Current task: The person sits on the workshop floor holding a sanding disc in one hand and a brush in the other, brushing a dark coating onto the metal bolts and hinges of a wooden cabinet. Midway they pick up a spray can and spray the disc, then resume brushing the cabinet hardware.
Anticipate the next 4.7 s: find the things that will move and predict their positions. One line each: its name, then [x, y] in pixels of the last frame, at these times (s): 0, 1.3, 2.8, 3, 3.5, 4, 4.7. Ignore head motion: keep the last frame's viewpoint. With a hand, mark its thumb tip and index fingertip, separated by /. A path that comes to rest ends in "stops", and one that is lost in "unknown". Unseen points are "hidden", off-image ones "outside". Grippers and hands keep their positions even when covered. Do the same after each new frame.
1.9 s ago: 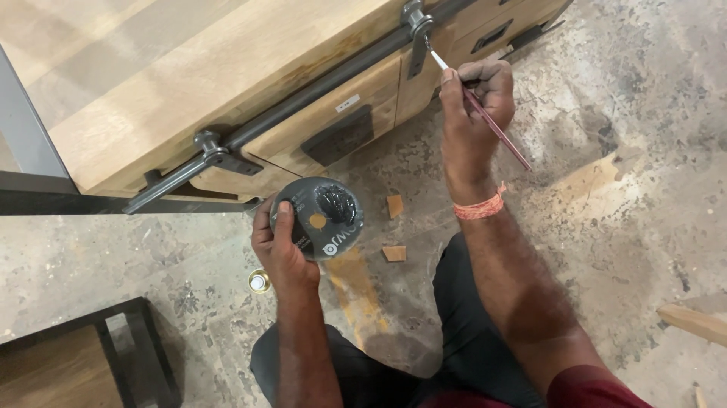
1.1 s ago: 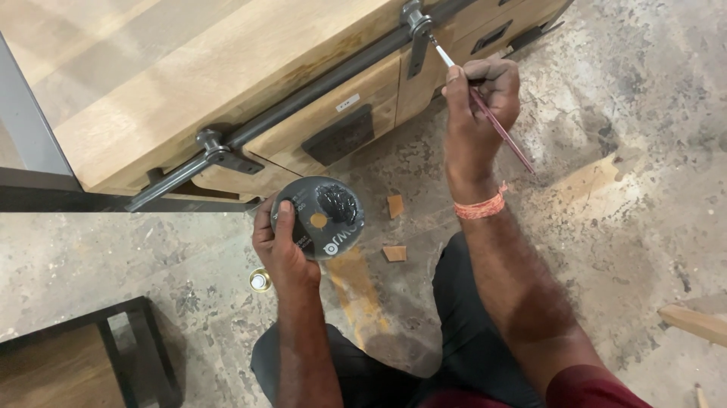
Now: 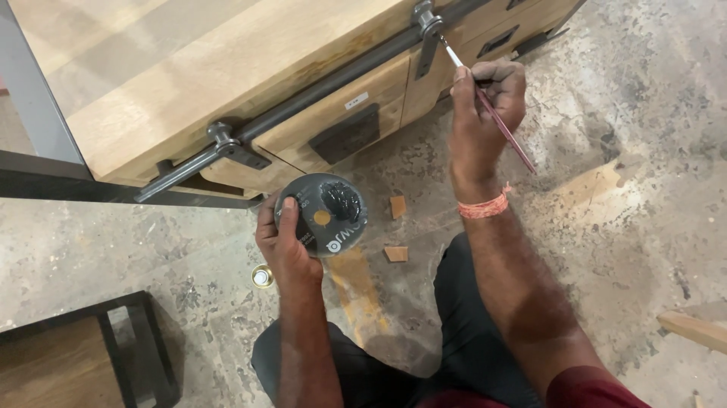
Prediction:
thin maroon paintbrush: [486, 103] [477, 105] [482, 104] [476, 105] [479, 105] [472, 105] [471, 106]
right hand: [463, 68]/[476, 72] [450, 69]/[462, 72] [460, 67]/[472, 74] [450, 70]/[463, 72] [457, 67]/[468, 73] [450, 69]/[464, 74] [450, 71]/[460, 75]

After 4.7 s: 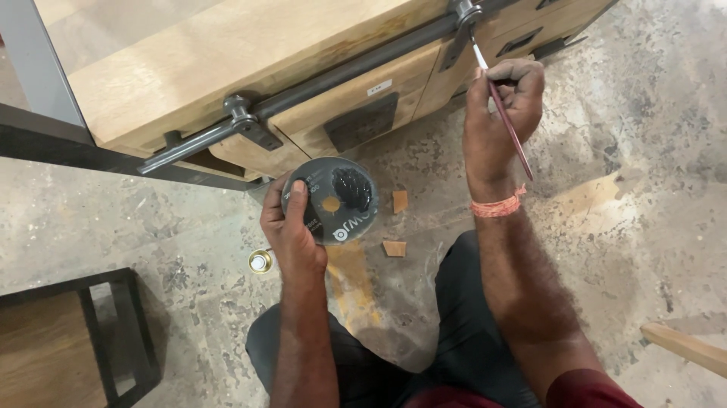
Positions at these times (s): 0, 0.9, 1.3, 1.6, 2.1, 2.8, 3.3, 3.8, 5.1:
thin maroon paintbrush: [500, 107] [499, 109] [504, 108] [502, 106] [501, 105] [454, 97] [453, 92] [449, 92] [499, 113]
right hand: [481, 69]/[493, 74] [478, 67]/[491, 71] [484, 69]/[498, 73] [483, 66]/[493, 71] [483, 65]/[493, 71] [426, 86]/[445, 79] [429, 82]/[448, 70] [428, 83]/[443, 71] [501, 84]/[493, 61]

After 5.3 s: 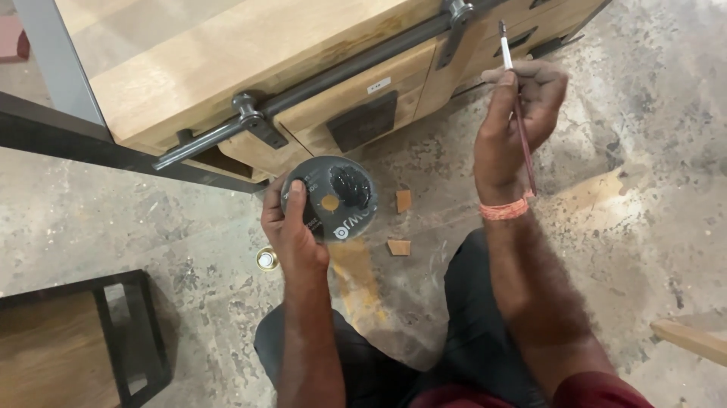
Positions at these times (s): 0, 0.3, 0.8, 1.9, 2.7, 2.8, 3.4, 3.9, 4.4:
dark round sanding disc: [329, 201] [330, 200] [331, 200] [365, 167] [521, 121] [525, 120] stops
thin maroon paintbrush: [518, 109] [499, 107] [492, 104] [488, 196] [592, 180] [596, 180] [601, 179] stops
left hand: [295, 186]/[294, 174] [296, 185]/[293, 174] [298, 185]/[295, 174] [326, 171]/[320, 158] [429, 39]/[424, 11] [434, 26]/outside [440, 17]/[438, 7] [444, 20]/[444, 2] [440, 19]/[440, 1]
right hand: [511, 75]/[516, 70] [480, 72]/[484, 70] [474, 71]/[479, 65] [464, 178]/[465, 155] [577, 145]/[557, 137] [581, 143]/[561, 133] [586, 143]/[565, 134] [585, 146]/[569, 137] [587, 146]/[570, 139]

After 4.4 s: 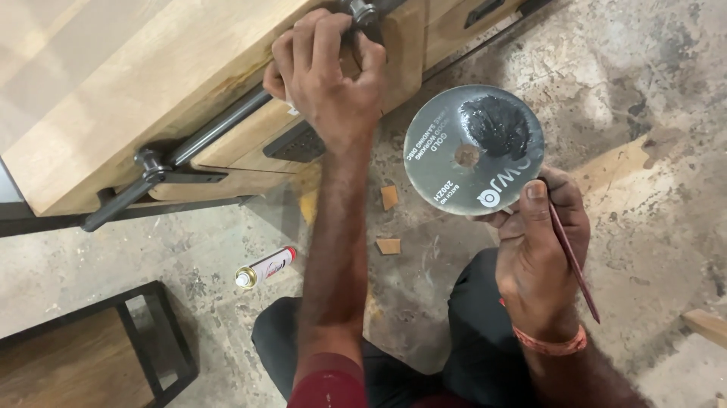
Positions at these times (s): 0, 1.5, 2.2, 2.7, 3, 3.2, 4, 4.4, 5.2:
dark round sanding disc: [473, 152] [488, 151] [480, 159] [418, 203] [385, 226] [335, 293] outside outside outside
thin maroon paintbrush: [556, 226] [567, 249] hidden hidden hidden hidden outside outside outside
white spray can with red base: [266, 266] [266, 266] [266, 266] [255, 279] [248, 286] [244, 310] outside outside outside
wooden sliding door with black handle: [302, 137] [337, 125] [345, 108] [306, 117] [306, 117] [306, 117] hidden hidden hidden
left hand: [363, 36]/[350, 23] [446, 36]/[457, 4] [480, 20]/outside [259, 268]/[221, 246] [274, 286]/[223, 267] [265, 302]/[243, 294] outside outside outside
right hand: [537, 183]/[522, 171] [538, 205]/[523, 177] [550, 230]/[526, 173] unknown

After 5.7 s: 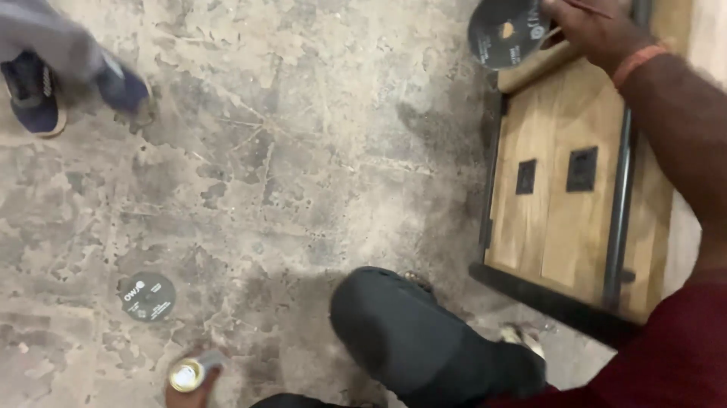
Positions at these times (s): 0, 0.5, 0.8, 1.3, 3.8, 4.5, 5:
dark round sanding disc: [507, 29] [504, 66] [524, 112] [612, 277] outside outside outside
thin maroon paintbrush: [574, 5] [577, 45] [615, 101] [722, 289] outside outside outside
white spray can with red base: [197, 369] [238, 378] [284, 359] [311, 316] outside stops
wooden sliding door with black handle: hidden [583, 20] [583, 20] [583, 20] [710, 163] outside outside
left hand: [221, 365]/[206, 351] [238, 395]/[225, 379] [304, 364]/[285, 345] [330, 321]/[315, 297] [726, 62]/[716, 47] outside outside
right hand: [544, 5]/[537, 17] [545, 33]/[536, 39] [576, 96]/[568, 103] [669, 270]/[658, 266] outside outside outside

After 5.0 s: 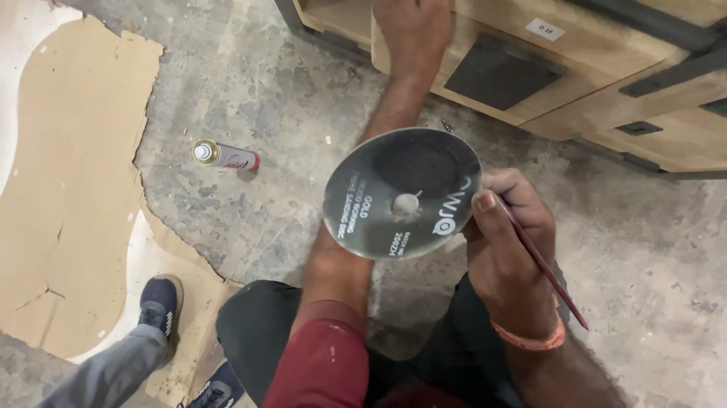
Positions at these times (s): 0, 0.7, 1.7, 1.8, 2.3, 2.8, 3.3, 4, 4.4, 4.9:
dark round sanding disc: [403, 196] [418, 206] [386, 224] [401, 211] [325, 184] [194, 221] [145, 266] [163, 248] [171, 245] [194, 240]
thin maroon paintbrush: [511, 222] [531, 236] [500, 245] [510, 239] [422, 234] [284, 182] [234, 137] [221, 160] [210, 198] [199, 238]
white spray can with red base: [226, 156] [226, 156] [226, 156] [226, 156] [226, 156] [226, 156] [226, 156] [171, 233] [153, 283] [149, 280]
wooden sliding door with black handle: [503, 71] [502, 85] [459, 97] [483, 81] stops
left hand: outside [424, 1]/[415, 7] [618, 97]/[633, 66] [547, 141]/[555, 119] [262, 239]/[273, 201] [177, 245]/[183, 225] [141, 292]/[143, 279] [161, 271]/[166, 260] [161, 263]/[168, 253] [179, 254]/[189, 244]
right hand: [486, 192]/[469, 194] [504, 205]/[490, 210] [469, 226]/[453, 224] [478, 224]/[458, 228] [383, 191]/[371, 183] [278, 173]/[271, 159] [217, 160]/[216, 110] [204, 182]/[196, 133] [198, 237]/[174, 203] [198, 245]/[167, 221]

